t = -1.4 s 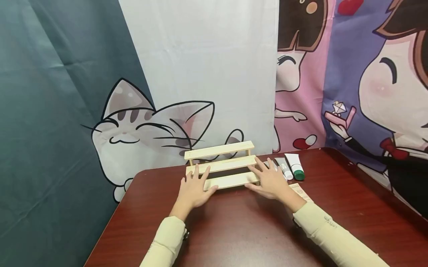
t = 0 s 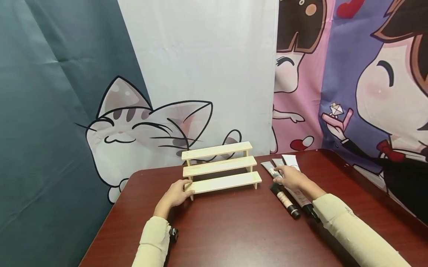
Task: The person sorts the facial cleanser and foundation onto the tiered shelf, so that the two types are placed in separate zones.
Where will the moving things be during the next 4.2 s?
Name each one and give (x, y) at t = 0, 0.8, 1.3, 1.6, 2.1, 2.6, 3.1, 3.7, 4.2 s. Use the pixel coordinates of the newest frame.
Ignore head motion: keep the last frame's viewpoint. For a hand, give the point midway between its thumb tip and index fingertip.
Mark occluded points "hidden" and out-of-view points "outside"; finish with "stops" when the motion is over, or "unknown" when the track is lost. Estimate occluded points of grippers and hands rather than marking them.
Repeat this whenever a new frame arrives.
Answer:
translucent gray facial cleanser tube: (272, 171) (270, 169) (268, 169) (268, 169) (267, 167) (264, 160) (260, 151) (245, 145) (230, 141)
right hand: (274, 176) (273, 174) (268, 174) (268, 173) (268, 171) (266, 162) (262, 153) (246, 146) (232, 143)

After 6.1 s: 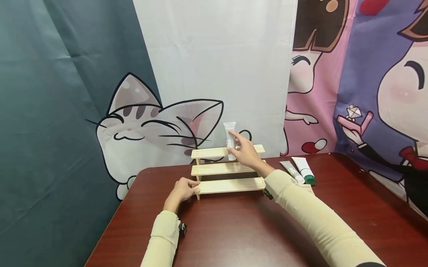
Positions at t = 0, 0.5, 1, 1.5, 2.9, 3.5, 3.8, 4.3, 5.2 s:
translucent gray facial cleanser tube: (231, 141) (225, 139) (220, 139) (215, 136) (205, 136) stops
right hand: (227, 139) (222, 138) (218, 136) (213, 134) (205, 134) (204, 136) (205, 137) (209, 141) (219, 143)

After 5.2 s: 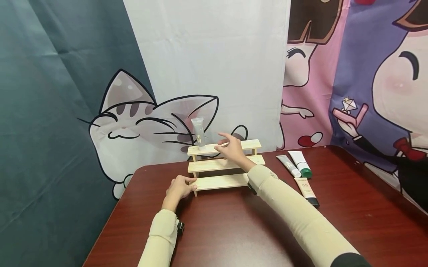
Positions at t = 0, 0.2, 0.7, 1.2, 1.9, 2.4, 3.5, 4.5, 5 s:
right hand: (215, 139) (217, 140) (226, 141) (232, 144) (244, 147) (252, 148) (273, 150) (284, 159) (287, 160)

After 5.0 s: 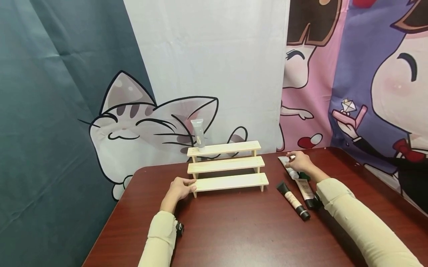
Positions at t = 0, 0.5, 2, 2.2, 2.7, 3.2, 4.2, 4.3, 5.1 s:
translucent gray facial cleanser tube: (289, 168) (288, 168) (285, 167) (284, 166) (280, 158) (278, 152) (260, 146) (258, 146) (242, 142)
right hand: (287, 162) (288, 163) (282, 165) (282, 164) (278, 155) (274, 149) (255, 143) (253, 143) (239, 139)

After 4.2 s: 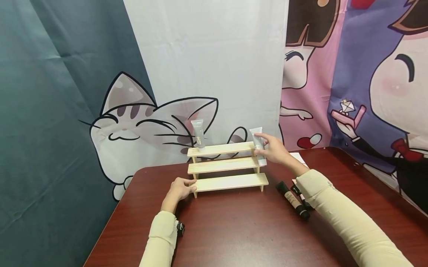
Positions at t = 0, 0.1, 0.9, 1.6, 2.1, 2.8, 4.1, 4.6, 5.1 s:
translucent gray facial cleanser tube: (259, 146) (258, 146) (241, 142) (232, 140) (227, 137) (225, 133) (222, 134) stops
right hand: (255, 143) (253, 143) (239, 139) (231, 137) (226, 133) (224, 129) (224, 137) (225, 133) (225, 133)

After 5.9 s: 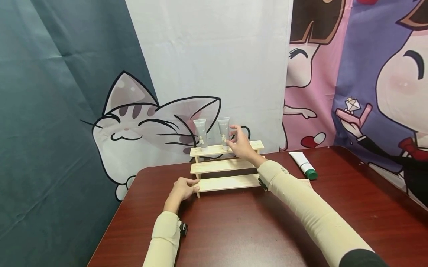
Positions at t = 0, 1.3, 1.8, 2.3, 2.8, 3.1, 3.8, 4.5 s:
right hand: (228, 133) (240, 139) (247, 141) (255, 143) (262, 148) (266, 150) (278, 153) (292, 156)

